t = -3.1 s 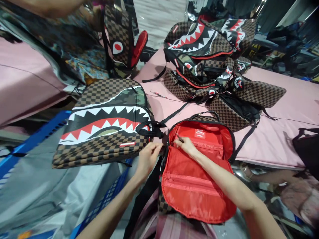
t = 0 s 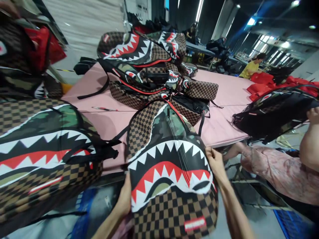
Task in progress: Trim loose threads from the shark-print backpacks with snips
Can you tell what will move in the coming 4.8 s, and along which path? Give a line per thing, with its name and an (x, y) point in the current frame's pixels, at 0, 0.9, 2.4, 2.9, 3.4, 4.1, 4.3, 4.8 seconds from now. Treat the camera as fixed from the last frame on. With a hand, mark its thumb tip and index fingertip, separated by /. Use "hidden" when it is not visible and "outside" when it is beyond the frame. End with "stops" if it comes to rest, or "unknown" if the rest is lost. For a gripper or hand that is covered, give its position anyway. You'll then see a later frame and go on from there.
shark-print checkered backpack: (170, 174) (177, 175) (176, 166) stops
black thread snips: hidden (197, 170) (177, 191) (177, 192) (203, 140) (202, 139) (201, 138) (203, 140)
left hand: (134, 171)/(143, 173) (153, 175)/(157, 173) (150, 161)/(148, 164) (148, 126)/(149, 127) (148, 152)/(147, 159) (148, 152)/(146, 160) stops
right hand: (206, 149)/(200, 148) (198, 164)/(189, 153) (171, 187)/(165, 189) (175, 191)/(166, 190) (201, 140)/(202, 140) stops

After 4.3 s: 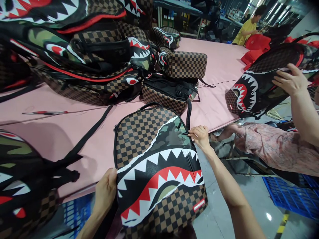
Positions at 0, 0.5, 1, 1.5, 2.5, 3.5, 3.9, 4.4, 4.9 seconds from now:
shark-print checkered backpack: (159, 171) (159, 172) (159, 172) (159, 173) hidden outside outside (104, 238) (100, 238)
black thread snips: (189, 133) (192, 135) (192, 135) (191, 136) (242, 177) outside outside outside outside
right hand: (188, 134)/(188, 133) (188, 135)/(189, 134) (188, 134)/(189, 133) (189, 134)/(189, 135) (219, 167)/(215, 156) outside outside outside (185, 228)/(186, 210)

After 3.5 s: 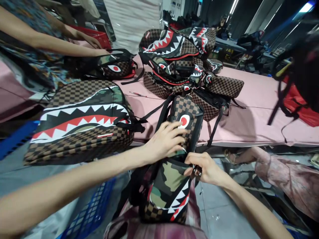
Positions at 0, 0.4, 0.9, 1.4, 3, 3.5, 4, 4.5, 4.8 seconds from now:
shark-print checkered backpack: (174, 159) (175, 148) (175, 146) (177, 142) (181, 147) (160, 158) (165, 157) (169, 142) (172, 142)
black thread snips: (196, 171) (186, 195) (185, 192) (226, 176) (214, 168) (171, 156) (176, 169) (169, 188) (163, 203)
left hand: (182, 151)/(184, 142) (159, 174)/(164, 177) (162, 172)/(167, 176) (174, 170)/(178, 178) unknown
right hand: (185, 168)/(187, 171) (186, 180)/(180, 181) (184, 176)/(178, 176) (210, 165)/(211, 161) (204, 162)/(202, 152) (185, 154)/(171, 144) (181, 168)/(168, 163) (161, 183)/(155, 179) (168, 191)/(162, 180)

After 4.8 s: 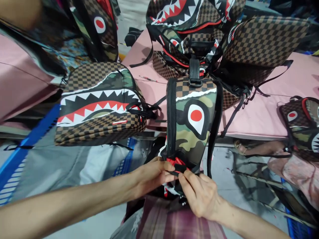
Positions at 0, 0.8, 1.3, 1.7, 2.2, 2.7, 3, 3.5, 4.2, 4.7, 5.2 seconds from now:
shark-print checkered backpack: (189, 136) (189, 132) (188, 126) (206, 120) (242, 119) (251, 112) (255, 110) (271, 112) (249, 104) (239, 97) (227, 100)
black thread snips: (181, 200) (181, 196) (192, 161) (220, 160) (266, 159) (275, 133) (276, 134) outside outside outside (316, 44)
left hand: (177, 170)/(180, 164) (176, 166)/(177, 164) (185, 84)/(177, 85) (211, 91)/(204, 92) (244, 102)/(234, 96) (244, 105)/(241, 93) (248, 76)/(245, 56) unknown
right hand: (186, 188)/(179, 175) (187, 179)/(178, 172) (194, 152)/(187, 145) (205, 149)/(228, 135) (258, 144)/(267, 132) (277, 116)/(294, 95) (273, 116)/(297, 94) outside (305, 106)/(304, 96) (301, 57)/outside (303, 51)/(318, 6)

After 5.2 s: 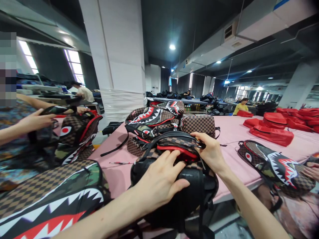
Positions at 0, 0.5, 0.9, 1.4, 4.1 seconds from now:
shark-print checkered backpack: (174, 183) (189, 180) (175, 165) (178, 155) hidden
black thread snips: (199, 144) (202, 145) (212, 152) (207, 162) hidden
left hand: (187, 181)/(187, 166) (191, 201)/(183, 181) (173, 137)/(170, 126) (157, 167)/(146, 157) unknown
right hand: (198, 146)/(191, 135) (193, 145)/(190, 140) (205, 156)/(206, 152) (202, 166)/(203, 171) (193, 166)/(191, 169)

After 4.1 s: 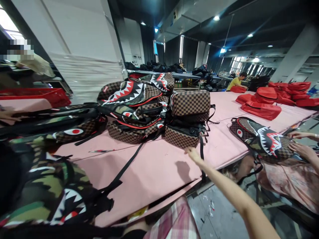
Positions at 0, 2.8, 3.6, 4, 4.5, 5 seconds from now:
black thread snips: hidden hidden (205, 147) (196, 141) (185, 135) hidden
shark-print checkered backpack: (190, 106) (182, 159) (148, 143) (137, 132) (127, 127) (127, 127)
right hand: (186, 149)/(184, 152) (215, 160)/(216, 169) (199, 145)/(194, 146) (190, 139)/(186, 144) (181, 135)/(176, 135) (164, 138)/(164, 134)

